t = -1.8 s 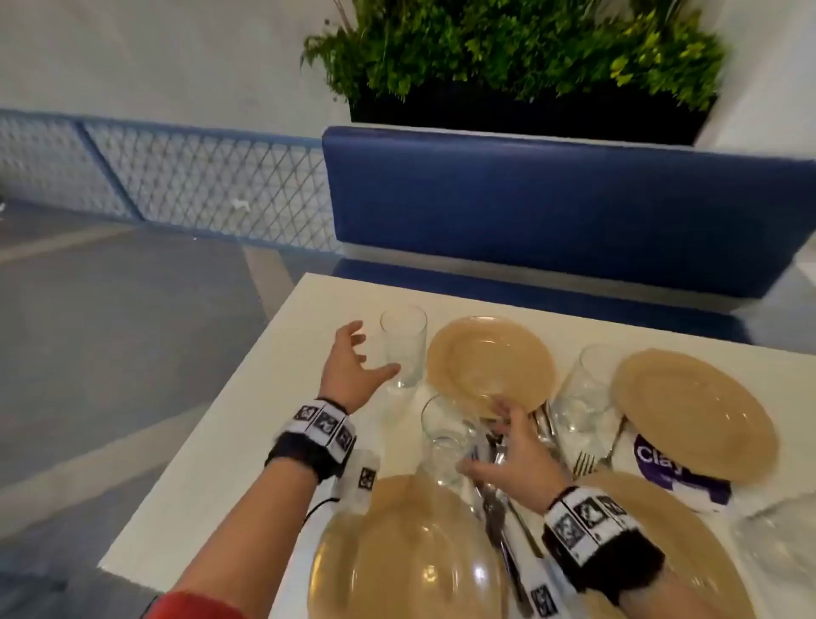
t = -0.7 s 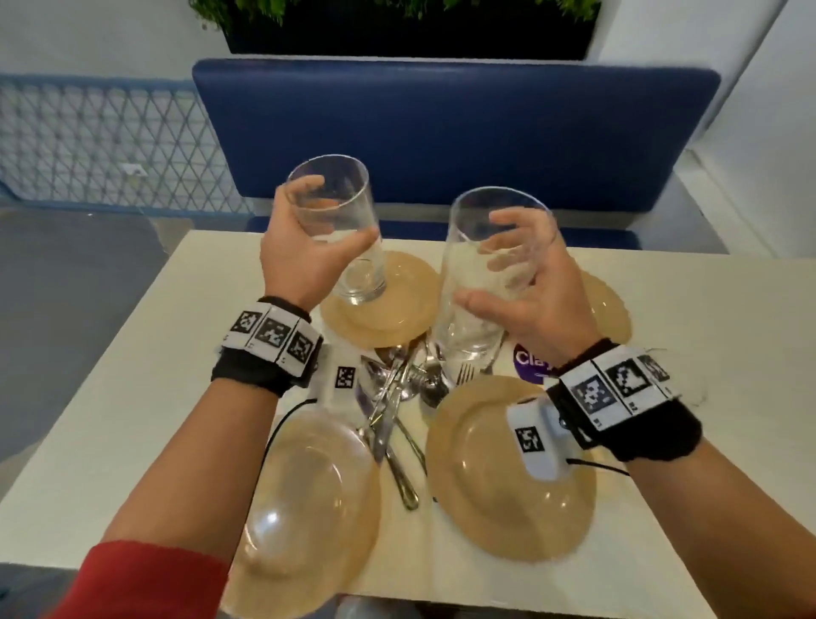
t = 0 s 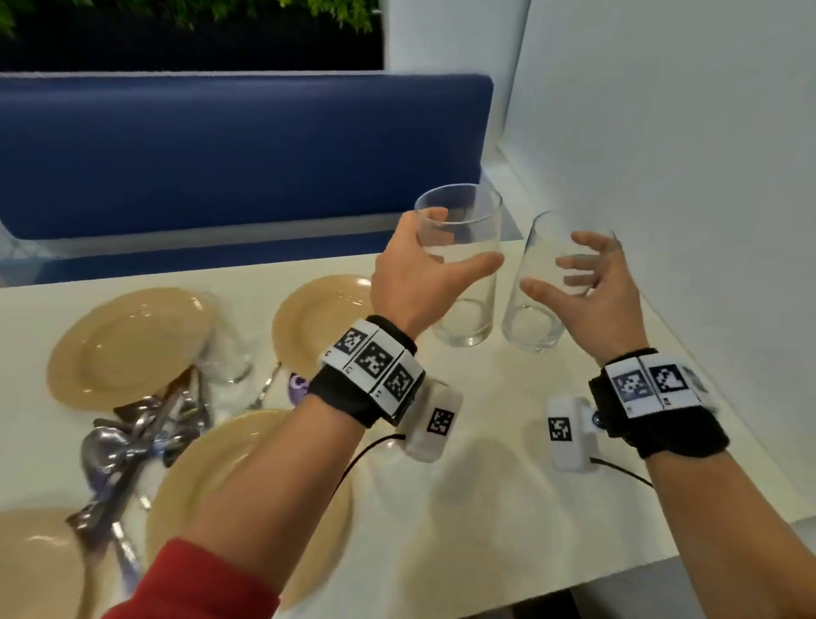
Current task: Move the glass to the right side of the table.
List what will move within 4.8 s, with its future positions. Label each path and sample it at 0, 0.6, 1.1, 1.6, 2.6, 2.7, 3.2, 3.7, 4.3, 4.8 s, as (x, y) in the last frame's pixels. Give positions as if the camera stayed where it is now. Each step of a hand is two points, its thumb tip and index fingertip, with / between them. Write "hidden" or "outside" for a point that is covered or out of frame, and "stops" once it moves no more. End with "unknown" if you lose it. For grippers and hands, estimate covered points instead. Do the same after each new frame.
clear drinking glass: (460, 264) (545, 291) (548, 293) (563, 277) stops
clear drinking glass: (552, 281) (600, 295) (598, 294) (600, 276) (595, 271) stops
clear drinking glass: (212, 340) (212, 340) (212, 340) (212, 340) (212, 340) (213, 332) (211, 320) (450, 306) (594, 316) (600, 310)
clear drinking glass: (371, 410) (371, 410) (371, 410) (371, 410) (383, 404) (382, 404) (378, 403) (543, 336) (651, 319) (646, 306)
left hand: (501, 250)/(451, 212) (580, 293)/(539, 265) (576, 309)/(537, 270) (586, 292)/(550, 256) (235, 351)/(135, 310) (242, 351)/(155, 312) (231, 327)/(174, 306) (480, 318)/(433, 277) (618, 331)/(574, 298) (619, 328)/(567, 299)
right hand: (523, 280)/(571, 238) (585, 302)/(609, 272) (587, 302)/(614, 278) (590, 284)/(616, 257) (362, 437)/(390, 373) (358, 434)/(387, 376) (356, 427)/(385, 375) (517, 349)/(552, 316) (623, 334)/(652, 306) (621, 322)/(653, 298)

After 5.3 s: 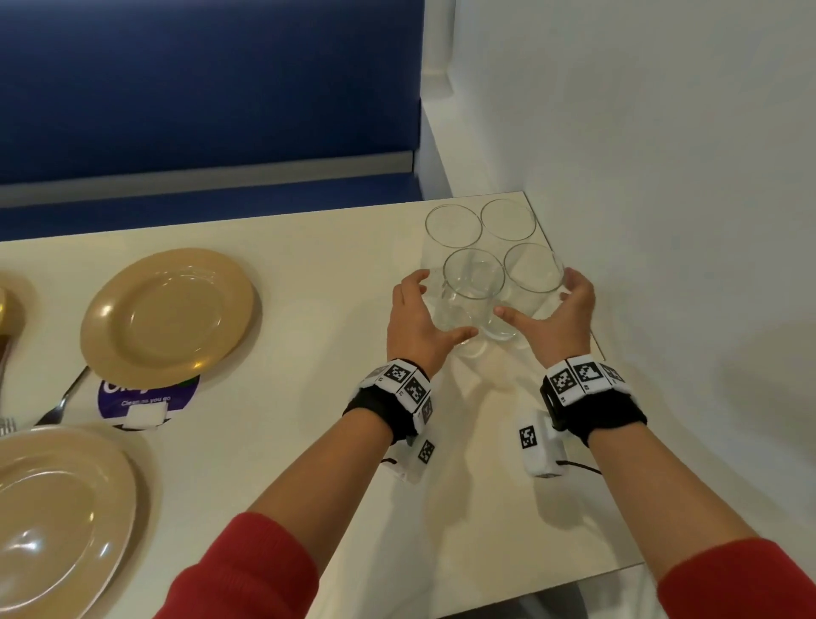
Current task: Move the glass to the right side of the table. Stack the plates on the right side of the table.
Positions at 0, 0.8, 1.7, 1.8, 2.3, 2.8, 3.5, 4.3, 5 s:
tan plate: (168, 318) (161, 317) (90, 389) (82, 394) outside outside outside outside (391, 460)
tan plate: (51, 521) (65, 536) (83, 394) (80, 402) hidden hidden hidden hidden hidden
tan plate: outside outside outside outside outside outside outside (82, 366) hidden
left hand: (477, 327)/(426, 272) (27, 448)/(25, 407) outside outside outside outside outside outside (355, 423)/(343, 408)
right hand: (499, 306)/(563, 271) (186, 371)/(202, 383) (180, 363)/(191, 352) (171, 367)/(189, 352) outside/(17, 381) outside outside (75, 361)/(130, 348) (485, 433)/(512, 407)

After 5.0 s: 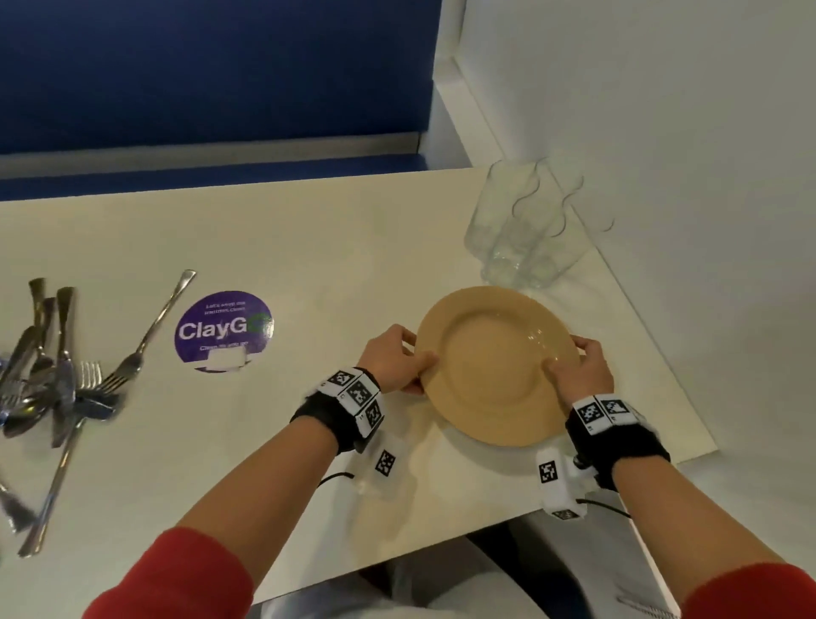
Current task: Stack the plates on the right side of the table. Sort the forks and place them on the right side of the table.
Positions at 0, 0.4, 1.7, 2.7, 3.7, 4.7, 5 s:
tan plate: (497, 365) (596, 358) hidden hidden (334, 378) hidden hidden
metal fork: (144, 342) (144, 342) (145, 334) (150, 328) (2, 305) outside (6, 381)
metal fork: hidden hidden outside (41, 364) outside hidden hidden
left hand: (437, 352)/(419, 344) (504, 353)/(491, 344) outside/(3, 324) (32, 343)/(50, 322) outside/(6, 283) outside outside
right hand: (547, 360)/(567, 339) (620, 367)/(636, 345) (148, 345)/(136, 342) (152, 316)/(144, 329) outside outside outside/(11, 385)

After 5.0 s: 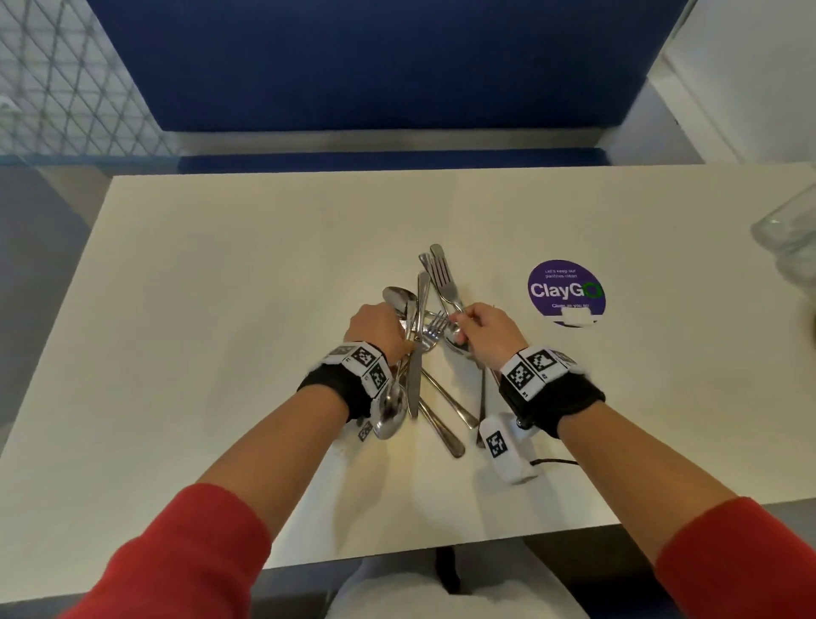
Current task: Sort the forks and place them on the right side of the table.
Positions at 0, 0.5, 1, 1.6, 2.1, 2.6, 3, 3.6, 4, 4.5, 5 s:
metal fork: (459, 313) (452, 316) (444, 314) (443, 317) (429, 323) (406, 306) (408, 294) (444, 277) (551, 296) (559, 333) (570, 311)
metal fork: (418, 350) (418, 350) (418, 350) (378, 360) (370, 357) (351, 299) (407, 301) hidden hidden hidden hidden
metal fork: (483, 396) (483, 396) (483, 396) (483, 396) (483, 396) (483, 396) (483, 396) (483, 396) (483, 396) (501, 379) (546, 386)
metal spoon: (399, 373) (372, 364) (313, 366) stops
left hand: (414, 339)/(400, 344) (385, 332)/(375, 342) (306, 339)/(313, 337) (351, 362)/(339, 352) (350, 366)/(349, 364) (342, 312)/(351, 322) (397, 320)/(403, 323) (429, 300)/(440, 313) (497, 378)/(475, 376) (506, 383)/(494, 395) (547, 390)/(545, 389)
right hand: (459, 310)/(451, 317) (445, 310)/(439, 316) (432, 308)/(427, 314) (436, 312)/(427, 315) (426, 323)/(419, 325) (395, 295)/(390, 301) (405, 281)/(396, 287) (441, 266)/(430, 277) (542, 287)/(534, 296) (548, 325)/(544, 335) (557, 303)/(552, 317)

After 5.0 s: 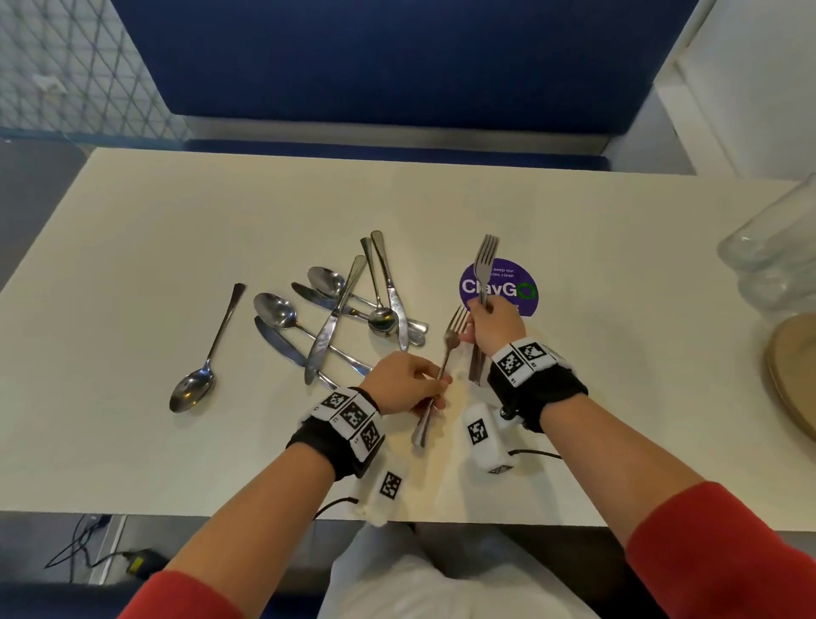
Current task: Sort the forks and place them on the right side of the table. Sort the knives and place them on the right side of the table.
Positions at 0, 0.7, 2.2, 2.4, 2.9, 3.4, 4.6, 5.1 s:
metal fork: (482, 306) (400, 278) outside outside outside outside hidden hidden
metal fork: (440, 376) (445, 308) hidden hidden hidden hidden hidden hidden
metal table knife: (390, 290) (390, 290) (390, 290) (390, 290) (390, 290) (390, 290) (390, 290) (387, 270)
left hand: (442, 381)/(445, 381) (442, 315)/(446, 308) (690, 350)/(700, 351) (684, 337)/(686, 337) (694, 305)/(719, 300) (702, 294)/(699, 285) (319, 288)/(313, 284) (353, 297)/(334, 296)
right hand: (469, 297)/(464, 311) (445, 291)/(439, 311) (700, 349)/(692, 353) (710, 330)/(698, 332) (714, 310)/(700, 308) (714, 301)/(707, 299) (369, 281)/(365, 277) (372, 280)/(377, 268)

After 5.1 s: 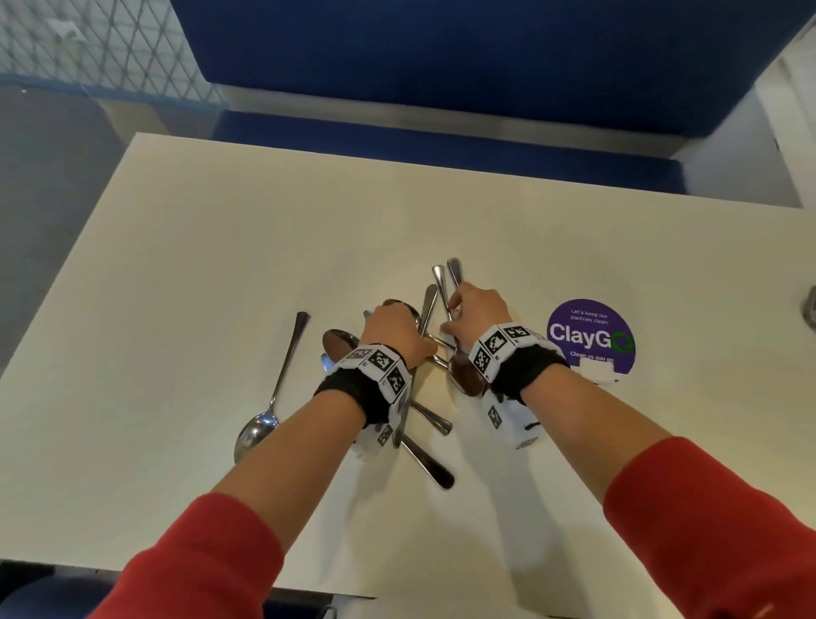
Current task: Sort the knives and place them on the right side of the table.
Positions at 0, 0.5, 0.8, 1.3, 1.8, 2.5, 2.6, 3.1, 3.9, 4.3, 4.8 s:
metal table knife: (416, 355) (423, 334) (421, 314) (421, 276) (442, 278) (423, 293) (416, 290) (358, 287) (279, 318) (261, 328) (322, 342)
metal table knife: (464, 306) (492, 334) (482, 350) (491, 325) (520, 217) (427, 299) (419, 279) (345, 282) (270, 319) (259, 333) (320, 345)
metal table knife: (402, 438) (402, 438) (402, 438) (402, 438) (402, 438) (402, 438) (402, 438) (402, 438) (380, 415) (379, 405) (329, 309)
left hand: (431, 340)/(413, 342) (428, 309)/(425, 319) (419, 295)/(416, 291) (427, 273)/(436, 268) (457, 287)/(473, 253) (422, 293)/(441, 292) (415, 286)/(434, 285) (372, 280)/(383, 288) (293, 314)/(300, 322) (270, 327)/(285, 321) (300, 317)/(350, 339)
right hand: (450, 319)/(454, 303) (470, 319)/(466, 319) (464, 324)/(466, 318) (475, 315)/(488, 303) (516, 222)/(507, 212) (443, 323)/(422, 313) (435, 329)/(411, 319) (380, 329)/(374, 319) (389, 435)/(393, 416) (379, 424)/(390, 432) (315, 329)/(323, 333)

